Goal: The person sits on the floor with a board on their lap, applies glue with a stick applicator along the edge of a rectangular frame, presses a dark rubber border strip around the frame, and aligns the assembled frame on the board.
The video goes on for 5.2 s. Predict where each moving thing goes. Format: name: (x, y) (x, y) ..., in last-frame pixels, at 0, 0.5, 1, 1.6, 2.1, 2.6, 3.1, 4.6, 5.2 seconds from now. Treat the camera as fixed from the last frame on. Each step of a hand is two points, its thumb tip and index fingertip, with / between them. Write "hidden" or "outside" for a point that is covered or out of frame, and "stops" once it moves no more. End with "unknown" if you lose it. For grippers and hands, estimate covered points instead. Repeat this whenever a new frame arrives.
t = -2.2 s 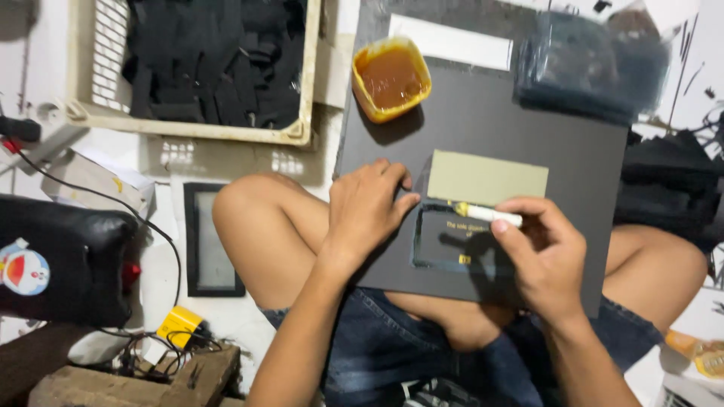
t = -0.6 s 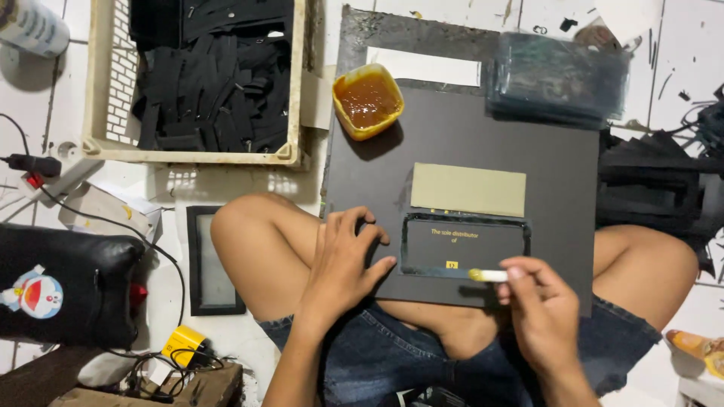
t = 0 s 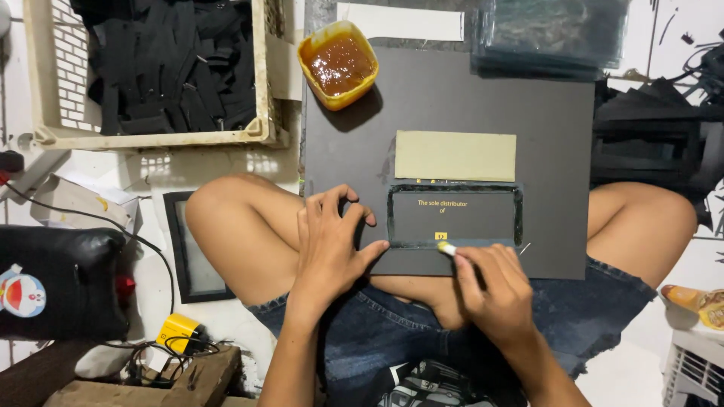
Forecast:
white glue applicator stick: (455, 253) (447, 251) (454, 253) (490, 252) (482, 253) (460, 254) (424, 249) (336, 48) (457, 137)
left hand: (383, 246)/(368, 224) (383, 245)/(370, 220) (387, 248)/(370, 224) (388, 246)/(371, 224) (388, 246)/(371, 224) (388, 246)/(370, 224) (387, 244)/(370, 223) (369, 228)/(355, 210) (374, 230)/(362, 211)
right hand: (459, 258)/(458, 253) (453, 262)/(448, 250) (459, 262)/(457, 258) (485, 254)/(483, 249) (483, 266)/(475, 260) (466, 256)/(465, 249) (435, 258)/(429, 251) (335, 47)/(340, 39) (472, 133)/(466, 124)

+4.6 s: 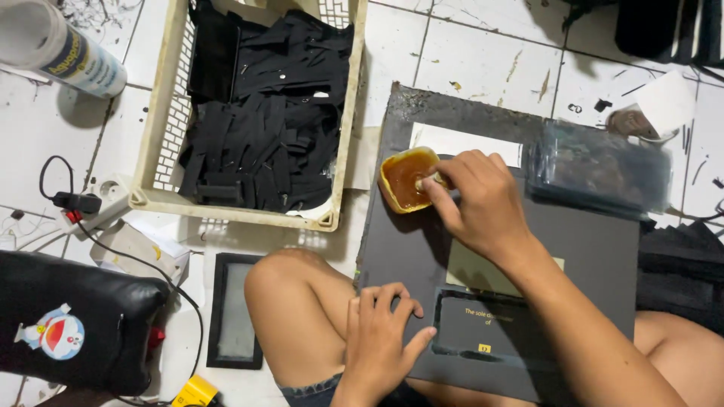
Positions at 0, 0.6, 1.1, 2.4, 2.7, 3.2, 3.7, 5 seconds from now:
white glue applicator stick: (432, 181) (523, 261) (557, 378) (534, 378) (569, 383) (588, 391) (589, 387) (581, 385)
right hand: (432, 180)/(438, 175) (537, 260)/(532, 250) (570, 383)/(566, 372) (533, 390)/(537, 384) (563, 393)/(571, 387) (585, 395)/(584, 389) (585, 396)/(581, 396) (577, 389)/(581, 383)

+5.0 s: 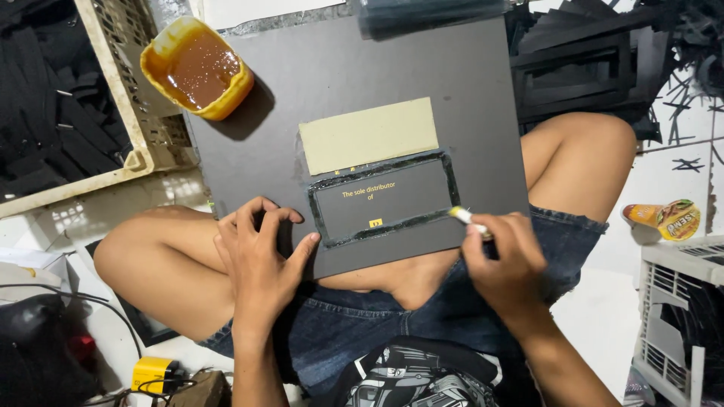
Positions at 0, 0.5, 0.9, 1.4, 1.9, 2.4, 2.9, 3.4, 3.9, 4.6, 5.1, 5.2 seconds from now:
white glue applicator stick: (471, 220) (486, 217) (486, 217) (476, 215) (611, 172) (471, 115) (272, 1) (264, 23) stops
black rectangular border frame: (385, 200) (385, 200) (385, 200) (385, 200) (385, 200) (385, 200) (385, 200) (385, 200) (385, 200) (370, 191) (374, 203) (376, 202)
left hand: (320, 236)/(298, 224) (319, 235)/(297, 222) (318, 235)/(296, 222) (318, 236)/(295, 223) (311, 238)/(293, 223) (290, 223)/(279, 217) (282, 213)/(273, 206) (272, 205)/(266, 198) (278, 190)/(276, 165) (284, 189)/(282, 178) (277, 192)/(285, 180) (280, 194)/(285, 188)
right hand: (472, 225)/(473, 218) (485, 219)/(484, 213) (490, 221)/(488, 216) (480, 220)/(476, 214) (602, 196)/(619, 180) (465, 140)/(467, 122) (291, 33)/(290, 10) (355, 71)/(356, 47) (447, 148)/(437, 129) (432, 151)/(430, 146) (450, 197)/(451, 196) (454, 201)/(456, 200)

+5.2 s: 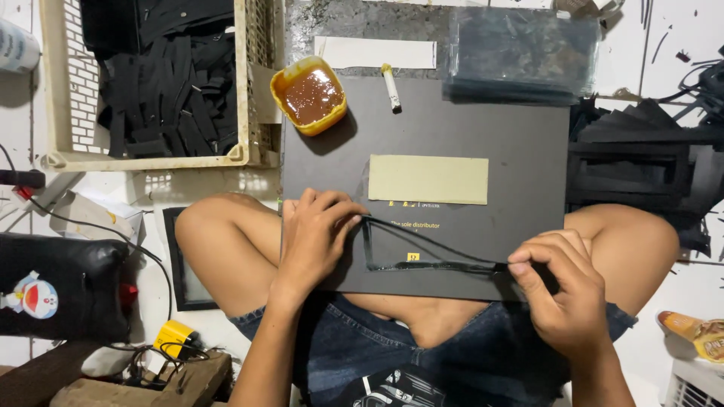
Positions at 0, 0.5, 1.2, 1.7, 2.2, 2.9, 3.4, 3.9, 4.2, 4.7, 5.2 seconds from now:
black rectangular border frame: (432, 249) (427, 205) (434, 205) (442, 212) (433, 191) (430, 200) (427, 191) (425, 186) stops
left hand: (359, 219)/(363, 215) (360, 177)/(365, 170) (362, 180)/(369, 175) (358, 204)/(362, 193) (358, 185)/(363, 172) (359, 184)/(364, 173) (360, 158)/(367, 151) (359, 151)/(365, 144) (361, 151)/(366, 144) (358, 155)/(365, 146) (347, 166)/(356, 154)
right hand: (512, 265)/(514, 264) (503, 184)/(504, 182) (520, 188)/(519, 186) (535, 203)/(533, 198) (522, 192)/(523, 186) (517, 192)/(516, 188) (504, 167)/(503, 165) (494, 157)/(495, 155) (495, 160)/(494, 157) (494, 161)/(493, 155) (508, 161)/(503, 148)

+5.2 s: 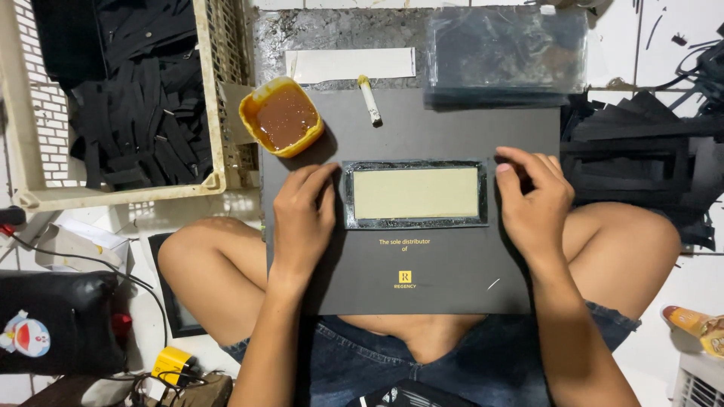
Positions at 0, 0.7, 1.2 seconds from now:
left hand: (331, 184)/(339, 171) (348, 228)/(342, 237) (350, 232)/(345, 231)
right hand: (503, 167)/(496, 154) (495, 224)/(502, 208) (491, 225)/(504, 205)

